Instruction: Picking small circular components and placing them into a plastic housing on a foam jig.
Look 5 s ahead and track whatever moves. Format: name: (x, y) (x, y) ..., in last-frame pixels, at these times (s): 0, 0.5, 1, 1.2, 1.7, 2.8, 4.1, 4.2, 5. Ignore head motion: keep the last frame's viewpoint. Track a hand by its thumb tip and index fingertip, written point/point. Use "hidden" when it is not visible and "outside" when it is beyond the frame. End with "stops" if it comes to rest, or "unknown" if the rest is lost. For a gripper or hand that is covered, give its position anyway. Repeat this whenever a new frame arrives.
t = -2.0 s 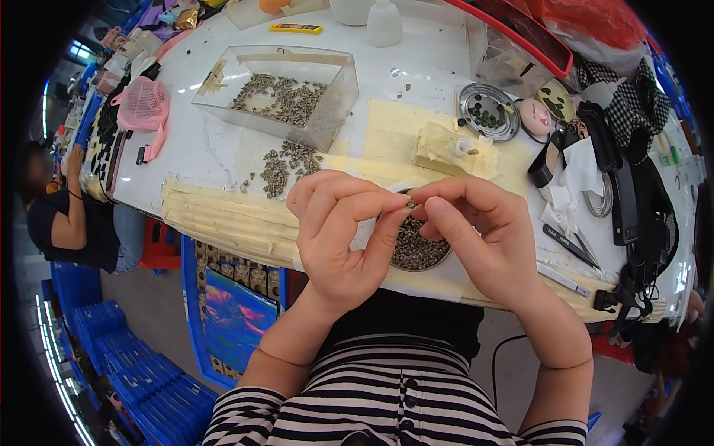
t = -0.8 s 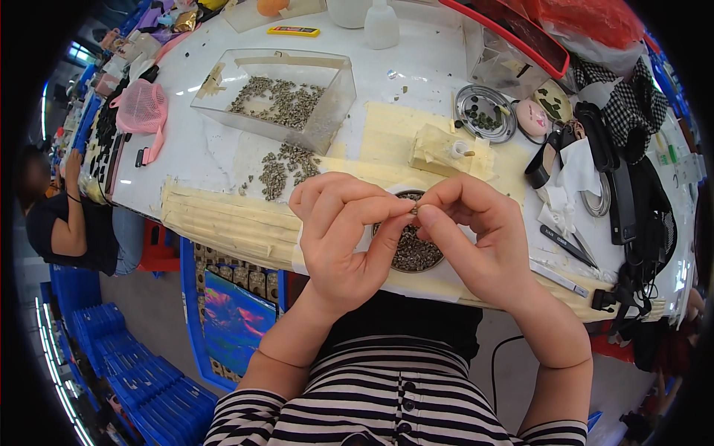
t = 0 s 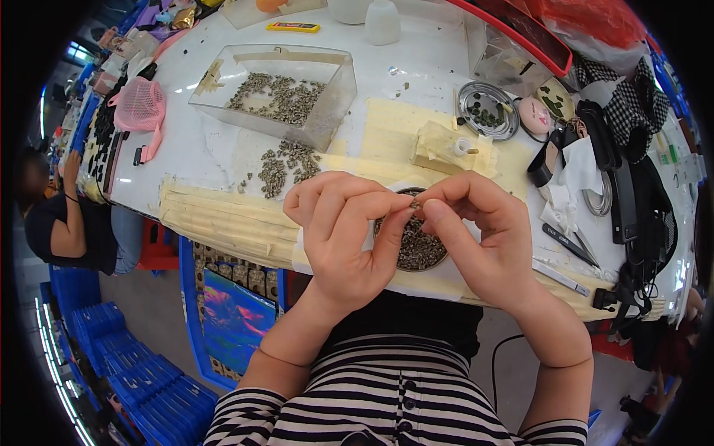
right hand: (427, 209)/(424, 205) (424, 216)/(418, 192) (431, 211)/(416, 186) (427, 215)/(416, 192) (425, 209)/(430, 202) (428, 212)/(434, 207) (424, 212)/(426, 200) (426, 210)/(428, 206) (424, 205)/(419, 214)

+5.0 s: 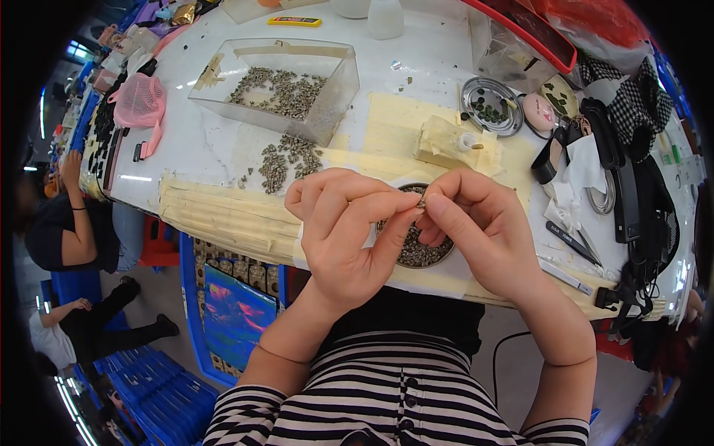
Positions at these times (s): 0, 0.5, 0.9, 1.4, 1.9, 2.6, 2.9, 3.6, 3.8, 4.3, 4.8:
small metal component: (422, 204) (423, 207) (424, 205) (423, 207) (422, 209) (422, 210) (421, 212) (409, 199) (406, 201) (403, 201) (416, 203)
left hand: (412, 208)/(409, 200) (414, 209)/(408, 202) (406, 208)/(406, 201) (410, 209)/(409, 200) (414, 213)/(412, 201) (413, 214)/(412, 204) (413, 214)/(410, 205) (400, 202)/(397, 198) (398, 204)/(394, 198) (395, 204)/(392, 200) (406, 208)/(403, 202)
right hand: (428, 201)/(422, 210) (430, 203)/(424, 209) (429, 205)/(428, 212) (426, 207)/(434, 209) (428, 208)/(431, 207) (429, 206)/(428, 212) (426, 205)/(421, 213) (430, 214)/(418, 190) (425, 217)/(412, 195) (427, 221)/(411, 200) (436, 197)/(424, 193)

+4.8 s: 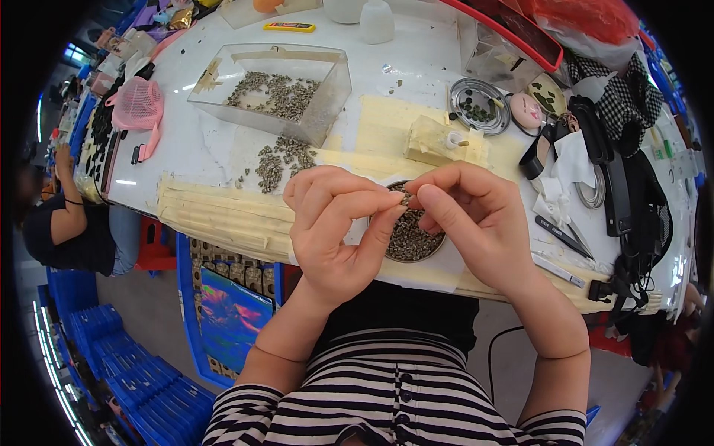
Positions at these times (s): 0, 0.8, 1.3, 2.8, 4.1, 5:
small metal component: (406, 200) (418, 247) (411, 247) (427, 257) (425, 252) (415, 246)
left hand: (397, 204)/(394, 198) (410, 254)/(411, 248) (393, 249)/(407, 246) (416, 265)/(412, 252) (411, 263)/(413, 248) (404, 258)/(404, 244)
right hand: (425, 193)/(414, 190) (423, 253)/(429, 240) (415, 255)/(422, 240) (431, 262)/(432, 249) (430, 250)/(423, 240) (418, 247)/(427, 244)

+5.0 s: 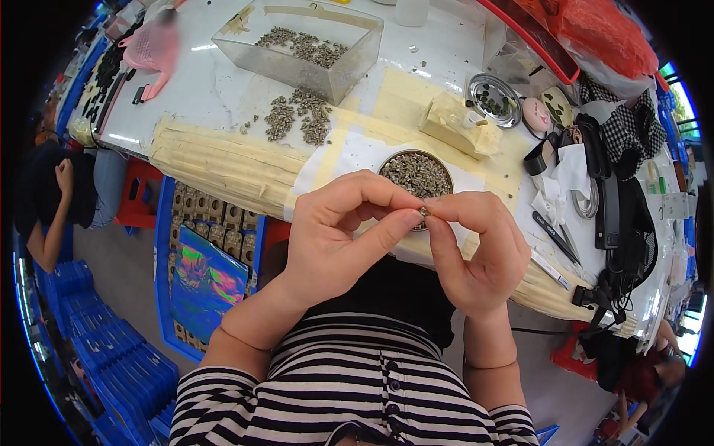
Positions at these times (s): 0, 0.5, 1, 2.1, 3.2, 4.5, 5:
small metal component: (424, 211) (424, 218) (424, 225) (429, 224) (421, 197) (440, 198) (440, 202)
left hand: (411, 222)/(414, 207) (409, 216)/(410, 207) (414, 223)/(416, 212) (415, 233)/(422, 222) (403, 200)/(408, 193) (419, 200)/(427, 192) (419, 202)/(427, 194)
right hand: (426, 214)/(439, 208) (427, 224)/(426, 201) (425, 230)/(424, 214) (431, 228)/(436, 211) (455, 204)/(463, 192) (443, 210)/(446, 190) (439, 211)/(446, 186)

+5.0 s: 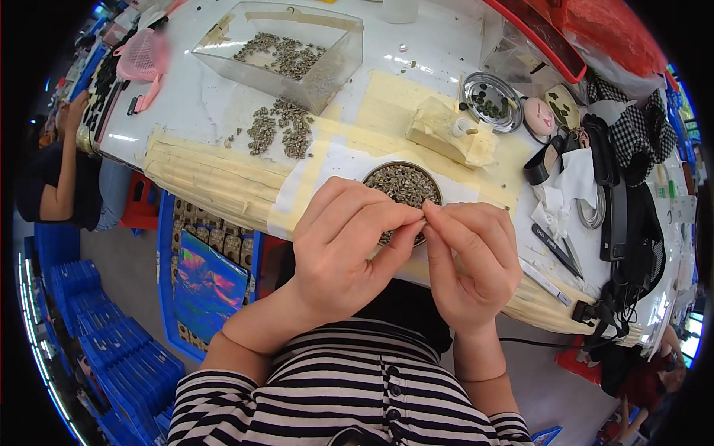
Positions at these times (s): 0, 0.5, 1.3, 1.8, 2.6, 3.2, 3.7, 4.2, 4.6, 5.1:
small metal component: (425, 219) (427, 218) hidden hidden hidden hidden (408, 180) (409, 187) stops
left hand: (404, 219)/(409, 212) (412, 222)/(408, 209) (386, 207)/(389, 166) outside (232, 138)/(226, 133) (292, 168)/(286, 146) (391, 188)/(391, 167) (395, 200)/(404, 178) (395, 191)/(395, 171) (390, 192)/(394, 174)
right hand: (426, 227)/(431, 203) (424, 228)/(429, 202) (431, 225)/(434, 199) (444, 216)/(444, 199) (442, 219)/(439, 203) (435, 220)/(433, 202) (414, 191)/(418, 173) (418, 197)/(420, 178) (415, 197)/(415, 173) (409, 202)/(411, 179)

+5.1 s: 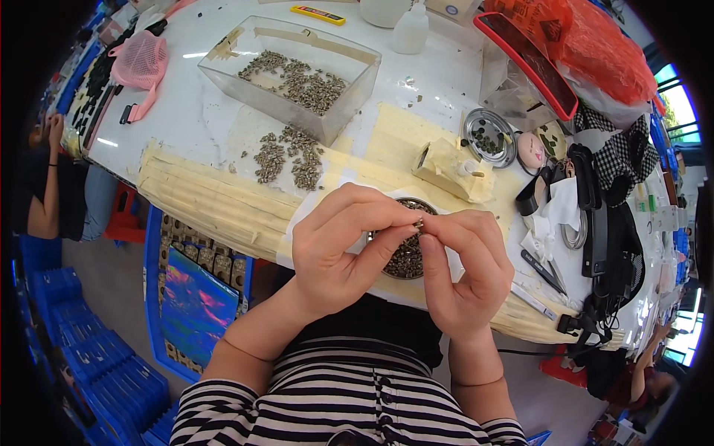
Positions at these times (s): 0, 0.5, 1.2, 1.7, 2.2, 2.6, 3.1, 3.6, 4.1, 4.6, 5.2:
small metal component: (419, 224) (418, 228) (424, 237) (425, 234) (425, 241) (423, 240) (423, 243) (424, 248) (413, 223) (420, 240) (416, 232)
left hand: (402, 228)/(409, 212) (404, 229)/(408, 214) (412, 236)/(413, 226) (414, 236)/(418, 225) (415, 243)/(418, 229) (415, 243)/(417, 229) (414, 245)/(418, 232) (414, 251)/(419, 238) (402, 228)/(402, 214) (410, 243)/(416, 228) (405, 234)/(410, 222)
right hand: (418, 237)/(424, 218) (419, 240)/(422, 223) (421, 242)/(429, 238) (425, 237)/(437, 238) (423, 239)/(430, 238) (422, 238)/(426, 237) (419, 241)/(423, 240) (422, 245)/(426, 243) (423, 245)/(424, 223) (413, 245)/(417, 231) (424, 245)/(427, 231)

